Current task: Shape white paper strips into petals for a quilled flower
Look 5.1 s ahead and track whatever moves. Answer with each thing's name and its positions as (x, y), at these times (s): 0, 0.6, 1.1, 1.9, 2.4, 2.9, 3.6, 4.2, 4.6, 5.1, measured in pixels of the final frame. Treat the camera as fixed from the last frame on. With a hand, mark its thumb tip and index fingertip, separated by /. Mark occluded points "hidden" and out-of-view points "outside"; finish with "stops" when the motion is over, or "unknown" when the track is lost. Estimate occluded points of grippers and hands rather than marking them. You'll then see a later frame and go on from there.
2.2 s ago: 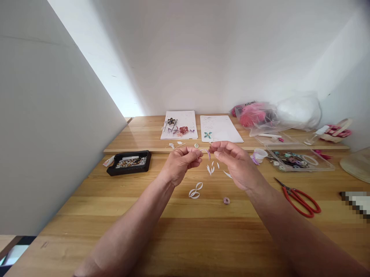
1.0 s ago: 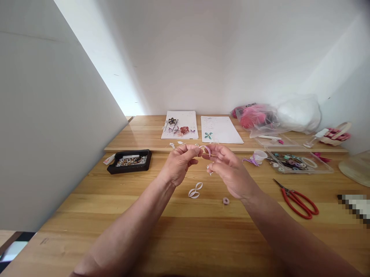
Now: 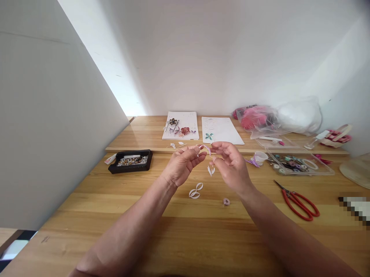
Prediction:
left hand: (201, 148)/(199, 151) (208, 153)/(207, 157) (210, 155)/(209, 157) (206, 152)/(207, 157) (204, 151)/(207, 156) (206, 152)/(207, 156) (213, 158)/(210, 158) (208, 155)/(208, 158) stops
right hand: (211, 158)/(212, 147) (205, 160)/(209, 156) (208, 154)/(210, 156) (212, 152)/(213, 155) stops

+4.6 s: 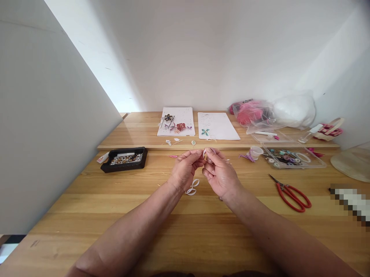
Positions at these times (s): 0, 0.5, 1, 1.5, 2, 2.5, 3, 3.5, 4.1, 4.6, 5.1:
white paper petal strip wrapped in purple thread: (205, 152) (205, 152) (205, 152) (204, 152) (204, 150) (201, 148) (202, 150) (207, 163) (203, 152) (197, 146) (207, 163)
left hand: (203, 151)/(203, 155) (202, 151)/(203, 155) (206, 152)/(204, 155) (206, 153)/(203, 157) (200, 148)/(199, 152) (196, 145)/(193, 148) (198, 148)/(194, 152) (203, 159)/(199, 161) (198, 147)/(194, 150) (192, 142)/(189, 146) (203, 158)/(198, 160)
right hand: (207, 149)/(210, 154) (207, 149)/(209, 153) (206, 149)/(209, 152) (205, 149)/(208, 153) (201, 153)/(204, 155) (195, 159)/(198, 163) (203, 160)/(201, 162) (209, 152)/(207, 154) (201, 156)/(203, 158) (197, 158)/(201, 165) (210, 151)/(208, 152)

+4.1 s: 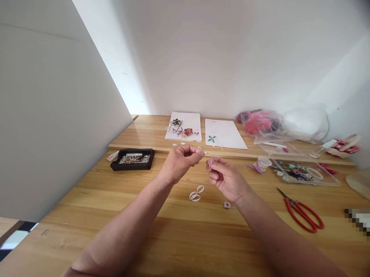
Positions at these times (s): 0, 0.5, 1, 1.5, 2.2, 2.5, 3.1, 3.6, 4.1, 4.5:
white paper petal strip wrapped in purple thread: (211, 158) (206, 152) (215, 170) (216, 170) (200, 155) (192, 162) (201, 184) (201, 181) (189, 168) (189, 171)
left hand: (207, 153)/(202, 157) (200, 148)/(197, 152) (210, 165)/(205, 166) (212, 165)/(206, 166) (193, 153)/(190, 157) (185, 160)/(182, 164) (196, 180)/(192, 183) (195, 178)/(192, 182) (183, 167)/(180, 171) (184, 169)/(182, 171)
right hand: (209, 162)/(211, 164) (205, 164)/(209, 171) (218, 158)/(216, 159) (213, 158)/(213, 160) (198, 170)/(201, 175) (192, 179)/(195, 185) (200, 172)/(199, 174) (196, 173)/(197, 175) (185, 182)/(189, 188) (187, 187)/(190, 192)

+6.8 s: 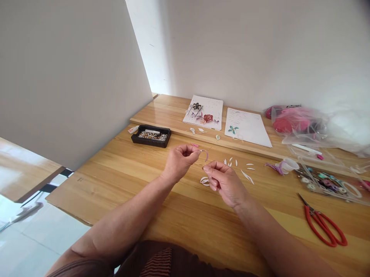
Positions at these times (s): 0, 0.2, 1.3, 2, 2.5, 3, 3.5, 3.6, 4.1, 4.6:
white paper petal strip wrapped in purple thread: (206, 154) (208, 159) (214, 162) (205, 158) (210, 162) (215, 174) (211, 159) (208, 156) (212, 162) (226, 185)
left hand: (203, 151)/(198, 154) (205, 156)/(201, 159) (209, 158)/(205, 162) (204, 157)/(199, 159) (206, 157)/(201, 159) (212, 171)/(207, 171) (207, 155)/(202, 159) (205, 153)/(200, 156) (207, 158)/(202, 159) (222, 181)/(215, 180)
right hand: (204, 166)/(209, 172) (210, 164)/(214, 170) (206, 165)/(210, 168) (205, 174)/(209, 180) (208, 177)/(209, 185) (216, 163)/(214, 166) (205, 165)/(208, 170) (203, 166)/(205, 172) (208, 174)/(211, 182) (226, 202)/(227, 207)

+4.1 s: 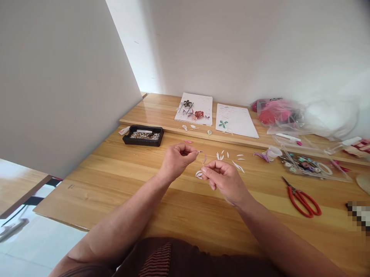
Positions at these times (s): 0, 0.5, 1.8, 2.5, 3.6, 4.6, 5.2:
white paper petal strip wrapped in purple thread: (205, 155) (219, 175) (220, 170) (223, 184) (225, 190) (219, 183) (224, 188)
small purple thread spool: hidden hidden (240, 234) hidden hidden (229, 191) hidden
left hand: (200, 152)/(196, 154) (215, 172)/(209, 171) (216, 166)/(210, 167) (219, 180)/(214, 179) (221, 185)/(216, 185) (216, 178)/(211, 179) (220, 183)/(215, 183)
right hand: (201, 166)/(205, 174) (219, 190)/(221, 194) (218, 185)/(221, 192) (217, 174)/(219, 177) (221, 171)/(222, 175) (226, 177)/(223, 179) (219, 173)/(219, 176)

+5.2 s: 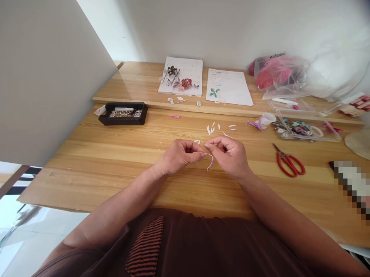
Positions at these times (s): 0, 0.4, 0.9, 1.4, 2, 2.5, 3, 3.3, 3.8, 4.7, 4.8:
white paper petal strip wrapped in purple thread: (212, 159) (204, 141) (198, 137) (202, 145) (209, 158) (204, 142) (200, 140) (208, 157) (210, 152) (201, 144) (203, 150)
left hand: (207, 154)/(203, 156) (199, 138)/(194, 142) (193, 133)/(189, 136) (199, 141)/(195, 144) (206, 153)/(200, 156) (199, 138)/(193, 142) (197, 137)/(192, 140) (204, 152)/(200, 153) (205, 149)/(200, 150) (198, 139)/(194, 142) (201, 144)/(196, 146)
right hand: (206, 145)/(207, 148) (201, 150)/(205, 155) (199, 154)/(200, 159) (210, 149)/(207, 150) (207, 143)/(205, 144) (200, 148)/(202, 153) (201, 154)/(203, 159) (210, 146)/(207, 147) (202, 145)/(204, 149) (205, 153)/(205, 156) (209, 150)/(206, 151)

